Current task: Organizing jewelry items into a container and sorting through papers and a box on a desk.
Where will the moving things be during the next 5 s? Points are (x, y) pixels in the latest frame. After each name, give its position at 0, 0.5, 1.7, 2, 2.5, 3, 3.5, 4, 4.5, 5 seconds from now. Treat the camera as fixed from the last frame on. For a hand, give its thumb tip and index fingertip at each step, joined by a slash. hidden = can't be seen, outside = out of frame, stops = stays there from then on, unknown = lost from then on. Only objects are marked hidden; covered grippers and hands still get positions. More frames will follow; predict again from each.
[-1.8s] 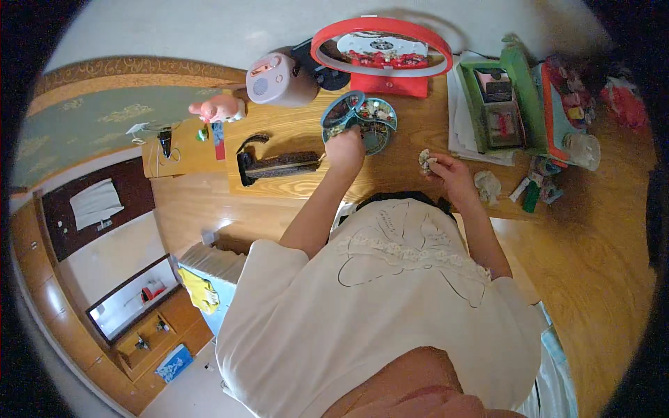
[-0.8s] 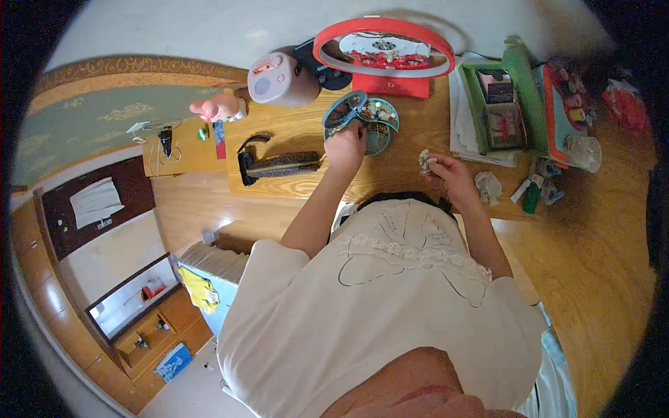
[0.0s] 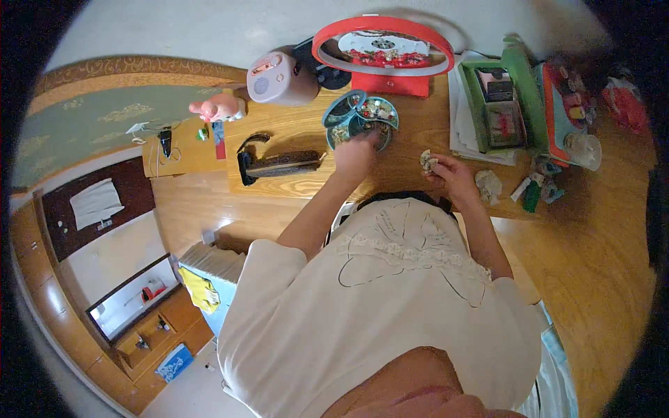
white beaded jewelry piece: (426, 161) (427, 161) (428, 162) (427, 162) (413, 159) (397, 159) (400, 155) (364, 140) (362, 128) (361, 137)
left hand: (372, 144)/(376, 134) (365, 148)/(366, 134) (369, 152)/(363, 127) (366, 154)/(363, 129) (340, 148)/(333, 143) (353, 144)/(352, 141) (351, 141)/(350, 138) (354, 153)/(350, 138) (353, 163)/(349, 139) (352, 160)/(347, 141)
right hand: (433, 165)/(428, 159) (433, 165)/(428, 159) (434, 165)/(428, 159) (432, 166)/(427, 160) (416, 162)/(411, 153) (399, 161)/(393, 152) (402, 157)/(397, 149) (367, 145)/(363, 138) (357, 134)/(355, 126) (362, 142)/(358, 135)

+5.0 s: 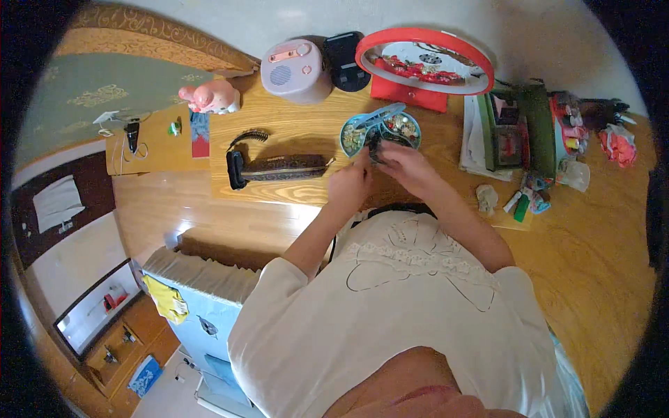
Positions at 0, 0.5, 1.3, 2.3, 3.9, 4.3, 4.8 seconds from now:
white beaded jewelry piece: (374, 145) (388, 153) hidden hidden hidden hidden hidden
left hand: (368, 169)/(365, 149) (346, 137)/(342, 129) (352, 127)/(356, 114) (352, 149)/(350, 146) (375, 153)/(371, 142) (366, 146)/(364, 144) (367, 147)/(367, 148)
right hand: (385, 152)/(379, 144) (417, 132)/(417, 118) (410, 112)/(398, 93) (397, 156)/(389, 151) (383, 141)/(386, 137) (383, 147)/(378, 137) (383, 137)/(381, 135)

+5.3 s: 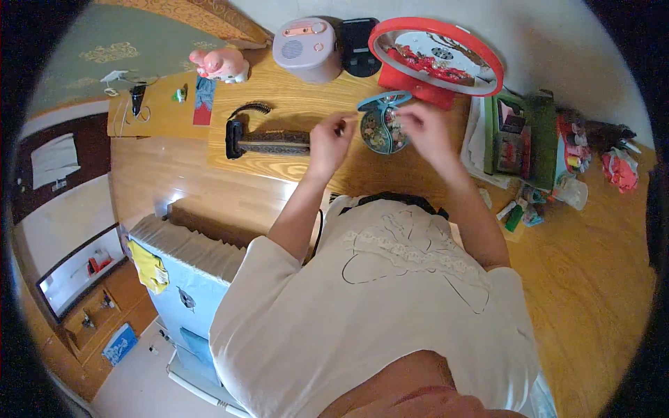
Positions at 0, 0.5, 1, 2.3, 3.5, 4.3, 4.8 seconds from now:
round blue tiered jewelry box: (385, 125) (386, 129) (376, 126) (285, 107) (285, 97) (270, 88) (261, 62)
left hand: (356, 122)/(355, 116) (362, 129)/(352, 116) (364, 132)/(344, 121) (268, 102)/(261, 100) (266, 91)/(275, 111) (246, 83)/(257, 99) (243, 64)/(258, 78)
right hand: (405, 117)/(403, 111) (414, 125)/(411, 112) (389, 134)/(389, 112) (334, 107)/(332, 93) (316, 115)/(315, 112) (298, 110)/(302, 102) (277, 105)/(284, 82)

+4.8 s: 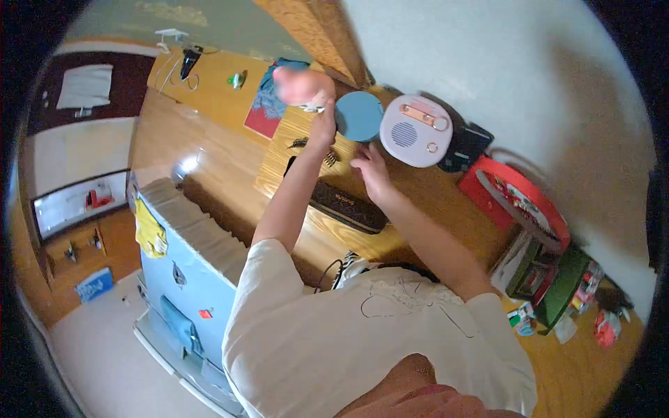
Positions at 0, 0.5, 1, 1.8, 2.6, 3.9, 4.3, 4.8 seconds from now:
round blue tiered jewelry box: (359, 116) (356, 114) (364, 99) (365, 99) (367, 97) (363, 90) stops
green cardboard box: (544, 274) (544, 274) (544, 274) (544, 274) (544, 274) (547, 269) (543, 294) (480, 287)
left hand: (332, 100)/(341, 120) (334, 115)/(335, 123) (338, 110)/(353, 117) (347, 124)/(342, 111) (373, 124)/(341, 95) (484, 244)/(482, 237) (497, 266)/(497, 255) (470, 259)/(472, 247)
right hand: (353, 163)/(366, 136) (360, 160)/(379, 132) (356, 157)/(378, 123) (356, 159)/(369, 134) (469, 277)/(472, 268) (542, 301)/(551, 302) (546, 332)/(550, 327) (516, 299)/(520, 290)

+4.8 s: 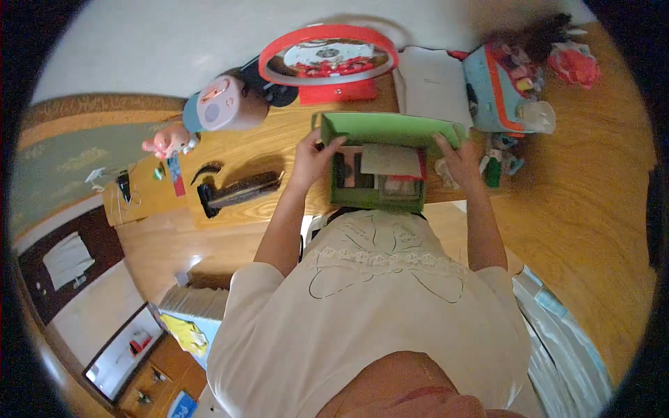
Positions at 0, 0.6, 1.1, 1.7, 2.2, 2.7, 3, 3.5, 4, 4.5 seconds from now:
green cardboard box: (382, 157) (347, 152) (339, 159) (315, 157) (311, 157) (303, 172) stops
red envelope with gold lettering: (393, 161) (393, 161) (393, 161) (393, 161) (393, 161) (328, 142) (325, 137) (327, 138) (329, 150) (329, 146)
small pink cloth: (349, 163) (349, 163) (349, 163) (349, 163) (349, 163) (349, 163) (333, 167) (311, 173) (309, 182) hidden
left hand: (342, 142)/(341, 134) (308, 138)/(311, 139) (299, 145)/(298, 142) (280, 141)/(281, 144) (277, 139)/(277, 139) (277, 160)/(261, 162) (320, 180)/(314, 160) (323, 199)/(325, 177) (309, 176)/(309, 169) (311, 170)/(310, 167)
right hand: (438, 137)/(440, 128) (386, 159)/(387, 150) (399, 156)/(398, 144) (368, 161)/(366, 156) (363, 169)/(360, 162) (350, 142)/(353, 137) (347, 137)/(349, 131) (351, 138)/(352, 130) (352, 144)/(358, 140) (349, 145)/(356, 142)

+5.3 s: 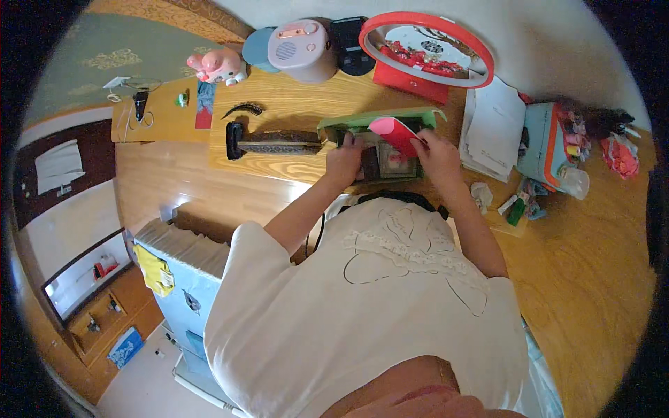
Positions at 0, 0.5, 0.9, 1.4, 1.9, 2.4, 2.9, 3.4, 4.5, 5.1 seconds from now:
red envelope with gold lettering: (396, 136) (398, 138) (396, 138) (402, 147) (404, 149) (401, 144) (410, 136) (394, 146) (408, 165) (418, 145)
small pink cloth: hidden (364, 160) (351, 157) (226, 60) (257, 41) (258, 48) stops
left hand: (358, 155)/(358, 149) (364, 166)/(359, 161) (343, 153)/(342, 150) (223, 69)/(221, 68) (256, 67)/(262, 47) (245, 64)/(242, 56) (370, 172)/(376, 150) (375, 147)/(369, 145) (377, 172)/(380, 170) (393, 157)/(394, 158)
right hand: (415, 141)/(420, 140) (416, 144)/(420, 143) (418, 147)/(421, 146) (421, 150)/(425, 146) (424, 151)/(427, 145) (423, 146)/(426, 141) (425, 136)/(428, 129) (419, 143)/(418, 139) (425, 176)/(417, 168) (436, 152)/(447, 118)

